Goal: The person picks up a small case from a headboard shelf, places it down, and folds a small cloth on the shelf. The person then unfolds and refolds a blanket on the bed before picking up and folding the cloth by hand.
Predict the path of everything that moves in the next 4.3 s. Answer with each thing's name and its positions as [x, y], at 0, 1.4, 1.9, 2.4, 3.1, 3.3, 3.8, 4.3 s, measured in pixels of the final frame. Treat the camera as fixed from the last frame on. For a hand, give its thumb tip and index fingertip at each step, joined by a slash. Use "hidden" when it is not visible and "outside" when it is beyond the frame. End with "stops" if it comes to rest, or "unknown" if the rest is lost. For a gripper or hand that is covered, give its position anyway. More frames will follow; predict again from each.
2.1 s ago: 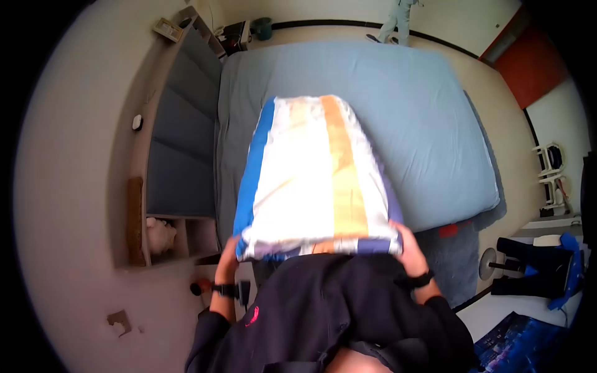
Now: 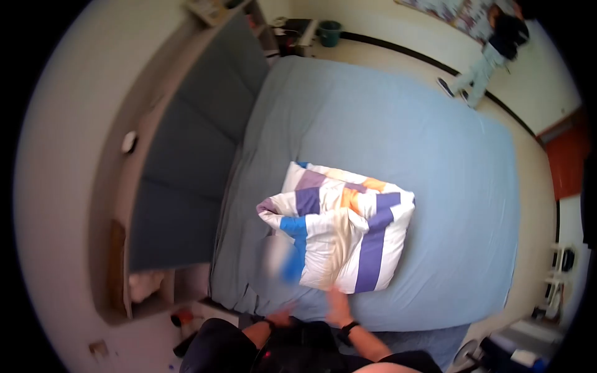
striped white blanket: [338, 228] [238, 257] stops
small brown cloth: [117, 267] [114, 275] [121, 227] [120, 221] [115, 226] stops
small white earbud case: [129, 142] [129, 142] [129, 142] [129, 146] [126, 159] [114, 205] [103, 257] [121, 272]
left hand: [290, 305]/[288, 290] [127, 297]/[113, 288] [130, 250]/[115, 239] [128, 245]/[116, 236] [127, 250]/[114, 240] [107, 249]/[101, 238] [91, 273]/[89, 267] unknown
right hand: [325, 307]/[328, 290] [117, 278]/[107, 270] [122, 222]/[114, 212] [123, 156]/[115, 142] [111, 151]/[112, 164] [92, 200]/[104, 207] [87, 269]/[96, 253] [96, 279]/[109, 275]

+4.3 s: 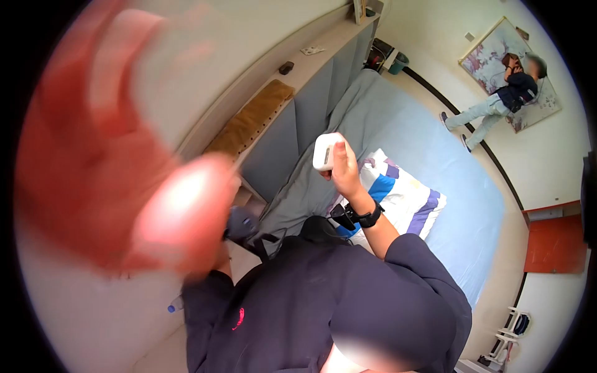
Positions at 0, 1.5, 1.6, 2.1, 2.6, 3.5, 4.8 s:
small white earbud case: [326, 151] [336, 161] [340, 158] [329, 138] [287, 57] [283, 63] [286, 63]
left hand: [182, 149]/[84, 55] [215, 165]/[202, 176] [268, 110]/[272, 92] [252, 126]/[243, 113] [248, 125]/[241, 114] [247, 124]/[240, 114] [250, 128]/[242, 119]
right hand: [342, 138]/[320, 146] [339, 157]/[334, 158] [338, 151]/[341, 153] [336, 125]/[322, 123] [278, 62]/[289, 48] [274, 69]/[287, 51] [261, 115]/[267, 109]

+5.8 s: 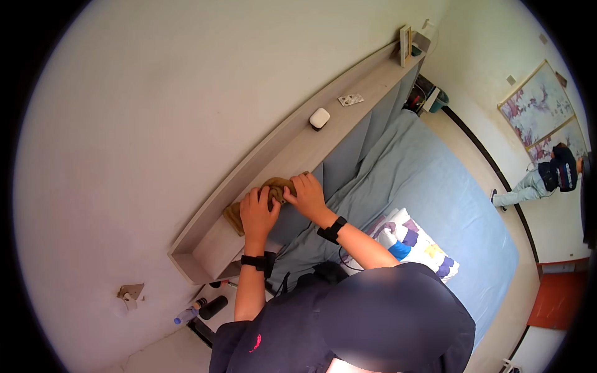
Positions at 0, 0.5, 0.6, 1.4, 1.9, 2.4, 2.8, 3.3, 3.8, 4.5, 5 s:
small brown cloth: [275, 191] [273, 196] [271, 202] [269, 296] [267, 283] [294, 299] [293, 300] [269, 304] [261, 288] [276, 278] [275, 277]
left hand: [272, 199]/[266, 188] [272, 203]/[266, 192] [270, 209]/[265, 198] [273, 301]/[265, 282] [272, 287]/[278, 285] [289, 291]/[289, 281] [288, 290]/[281, 278] [263, 298]/[262, 290] [252, 283]/[252, 279] [219, 289]/[219, 284] [219, 294]/[218, 285]
right hand: [288, 188]/[294, 182] [287, 188]/[291, 187] [285, 195]/[288, 197] [271, 289]/[274, 282] [277, 292]/[283, 281] [294, 284]/[293, 282] [282, 284]/[283, 285] [277, 296]/[282, 294] [268, 284]/[269, 278] [341, 245]/[336, 243] [343, 235]/[335, 243]

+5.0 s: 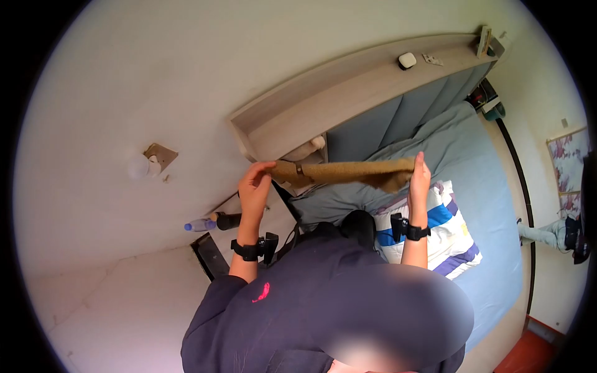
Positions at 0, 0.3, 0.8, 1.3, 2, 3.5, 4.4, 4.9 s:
small brown cloth: [343, 173] [323, 118] [320, 118] [320, 114] [294, 134] [311, 122] [306, 130] [238, 166]
left hand: [270, 179]/[274, 167] [288, 148]/[275, 125] [299, 143]/[285, 124] [300, 137]/[286, 117] [291, 148]/[270, 133] [299, 149]/[274, 133] [304, 150]/[286, 133] [217, 197]/[197, 184]
right hand: [419, 153]/[407, 162] [366, 98]/[369, 92] [335, 110]/[347, 93] [330, 101]/[346, 85] [295, 125]/[290, 115] [335, 102]/[333, 90] [314, 120]/[316, 112] [265, 129]/[265, 119]

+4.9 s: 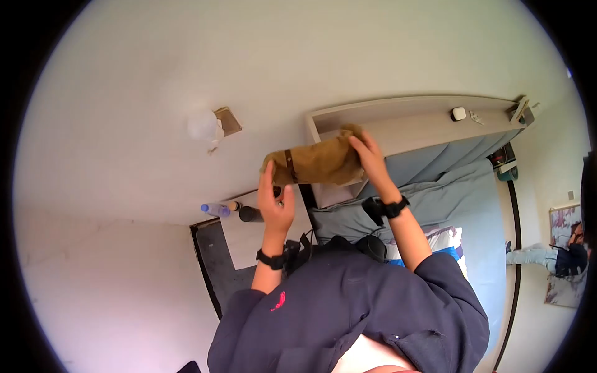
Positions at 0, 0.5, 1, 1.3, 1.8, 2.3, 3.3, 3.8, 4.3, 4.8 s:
small brown cloth: [317, 162] [330, 154] [336, 155] [335, 175] [379, 170] [416, 137] [425, 137] [426, 141] [429, 145] [431, 116]
left hand: [287, 185]/[270, 165] [331, 146]/[309, 127] [332, 157]/[308, 137] [324, 193]/[313, 170] [296, 166]/[291, 154] [327, 99]/[326, 92] [344, 91]/[348, 80] [348, 88]/[350, 80] [354, 101]/[355, 95] [362, 110]/[359, 103]
right hand: [352, 137]/[350, 128] [325, 144]/[323, 131] [334, 161]/[329, 148] [341, 174]/[338, 162] [449, 157]/[442, 154] [492, 157]/[487, 145] [490, 161]/[493, 153] [496, 163]/[502, 155] [496, 163]/[500, 159] [485, 137]/[489, 132]

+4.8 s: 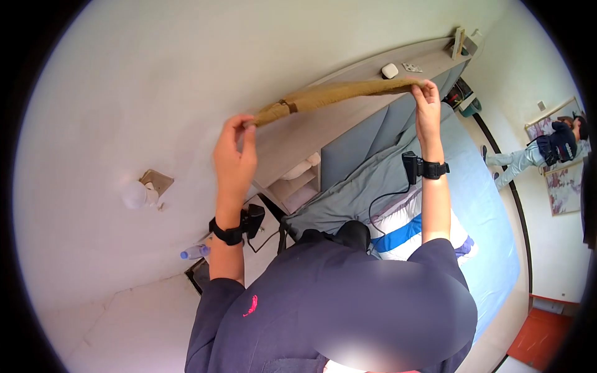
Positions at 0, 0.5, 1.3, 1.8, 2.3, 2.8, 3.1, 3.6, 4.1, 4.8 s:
small brown cloth: [336, 93] [333, 139] [317, 134] [322, 115] [322, 116] [311, 122] [305, 124] [329, 111] [334, 105] [335, 110]
left hand: [251, 126]/[248, 118] [287, 177]/[286, 170] [317, 167]/[300, 145] [322, 145]/[306, 125] [323, 144]/[306, 124] [307, 152]/[284, 134] [304, 156]/[278, 139] [336, 134]/[309, 117] [340, 130]/[315, 113] [339, 134]/[324, 119]
right hand: [415, 86]/[418, 80] [395, 124]/[397, 120] [326, 120]/[345, 101] [330, 103]/[350, 87] [329, 103]/[350, 87] [317, 111]/[339, 94] [305, 118]/[327, 100] [331, 107]/[347, 91] [335, 101]/[352, 86] [339, 113]/[345, 98]

